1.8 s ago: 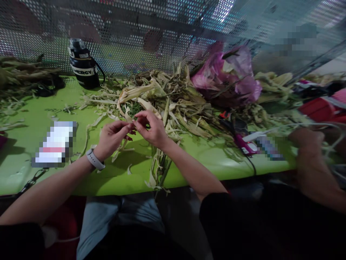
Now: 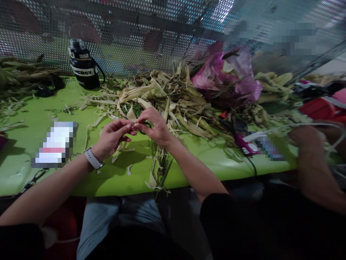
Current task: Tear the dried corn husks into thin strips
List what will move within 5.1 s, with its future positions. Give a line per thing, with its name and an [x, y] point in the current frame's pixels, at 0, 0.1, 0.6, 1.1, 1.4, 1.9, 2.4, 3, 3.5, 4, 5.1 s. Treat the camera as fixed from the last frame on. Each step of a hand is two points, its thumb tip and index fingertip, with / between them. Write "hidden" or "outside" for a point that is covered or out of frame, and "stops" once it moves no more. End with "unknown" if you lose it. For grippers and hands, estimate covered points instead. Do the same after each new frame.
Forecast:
wide pale corn husk piece: [131, 117] [132, 117] [132, 117] [133, 117] [134, 120] [134, 121] [133, 119] [131, 123] [136, 125] [135, 124] [134, 122]

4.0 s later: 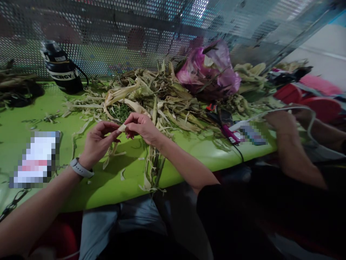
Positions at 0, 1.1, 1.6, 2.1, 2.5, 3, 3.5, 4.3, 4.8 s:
left hand: [124, 132]/[118, 129] [120, 130]/[118, 128] [119, 130]/[117, 128] [123, 133]/[122, 129] [117, 127]/[116, 129] stops
right hand: [123, 127]/[127, 125] [122, 127]/[125, 126] [123, 127]/[124, 121] [125, 128]/[125, 123] [118, 129]/[122, 125] [114, 127]/[122, 130] [116, 129]/[122, 131] stops

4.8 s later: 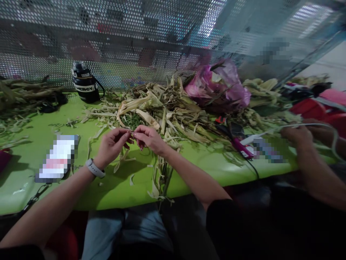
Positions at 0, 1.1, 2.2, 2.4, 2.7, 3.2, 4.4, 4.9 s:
wide pale corn husk piece: [132, 134] [130, 135] [133, 134] [135, 130] [137, 128] [135, 134] [132, 137] [131, 140]
narrow pale corn husk strip: [119, 163] [119, 163] [119, 163] [119, 163] [125, 157] [129, 134] [126, 135] [129, 141]
left hand: [132, 135]/[132, 134] [131, 134]/[130, 135] [134, 135]/[132, 139] [130, 136]/[129, 135] [126, 162]/[126, 159] [131, 142]/[131, 145] [133, 140]/[129, 146] [128, 133]/[130, 142]
right hand: [132, 134]/[135, 138] [132, 138]/[130, 133] [133, 137]/[135, 138] [137, 132]/[138, 132] [139, 129]/[140, 130] [136, 135]/[137, 135] [134, 138]/[136, 139] [132, 140]/[135, 140]

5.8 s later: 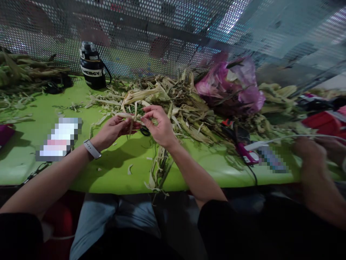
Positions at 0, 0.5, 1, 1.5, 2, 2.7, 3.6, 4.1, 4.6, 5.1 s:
left hand: [132, 119]/[134, 118] [134, 120]/[136, 120] [135, 124]/[135, 122] [136, 123]/[135, 122] [137, 126]/[134, 125] [137, 125]/[133, 114] [133, 123]/[132, 117] [133, 123]/[132, 120] stops
right hand: [141, 119]/[143, 121] [139, 121]/[141, 123] [137, 123]/[140, 126] [135, 123]/[139, 121] [134, 129]/[137, 122] [138, 126]/[132, 123] [134, 128]/[128, 124] [134, 129]/[128, 126] [138, 128]/[130, 123] [138, 126]/[131, 122]

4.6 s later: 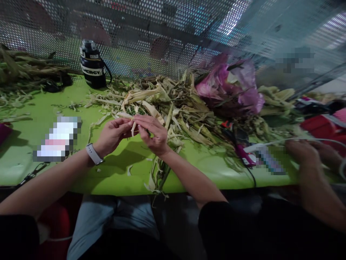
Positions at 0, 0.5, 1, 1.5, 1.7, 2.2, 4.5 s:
narrow pale corn husk strip: [132, 123] [131, 118] [133, 117] [136, 119] [135, 119] [134, 119] [117, 106]
left hand: [135, 123]/[134, 124] [135, 124]/[134, 122] [137, 123]/[135, 120] [138, 127]/[139, 123] [138, 126]/[138, 129] [133, 126]/[132, 129] [119, 111]/[118, 113]
right hand: [138, 129]/[130, 124] [138, 127]/[131, 123] [142, 123]/[142, 116] [139, 118]/[141, 129] [139, 118]/[143, 131] [138, 118]/[138, 131] [148, 136]/[148, 131]

